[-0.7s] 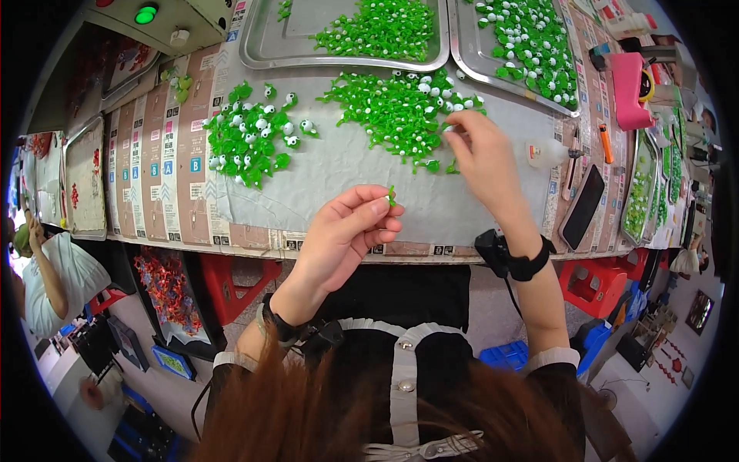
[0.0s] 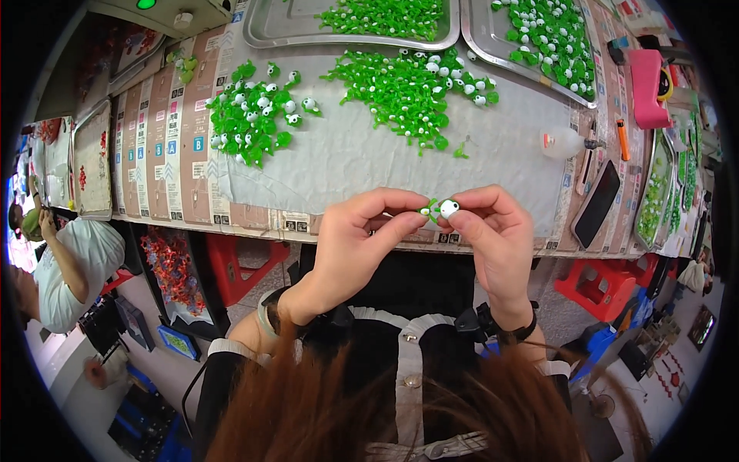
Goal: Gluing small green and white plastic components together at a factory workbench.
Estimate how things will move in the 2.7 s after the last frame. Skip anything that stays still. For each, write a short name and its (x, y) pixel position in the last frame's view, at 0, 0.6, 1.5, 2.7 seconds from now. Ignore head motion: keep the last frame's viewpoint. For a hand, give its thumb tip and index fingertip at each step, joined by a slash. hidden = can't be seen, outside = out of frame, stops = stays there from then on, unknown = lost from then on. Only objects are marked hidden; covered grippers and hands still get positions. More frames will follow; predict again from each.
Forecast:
small green plastic body piece: (431, 211) (436, 229) (449, 223) (441, 216)
small white and green plastic head with black spots: (448, 208) (443, 228) (451, 215) (448, 222)
left hand: (416, 218)/(421, 202) (419, 235)/(425, 222) (430, 219)/(444, 211) (426, 225)/(431, 219)
right hand: (455, 216)/(456, 201) (449, 236)/(450, 225) (464, 217)/(459, 210) (456, 230)/(459, 221)

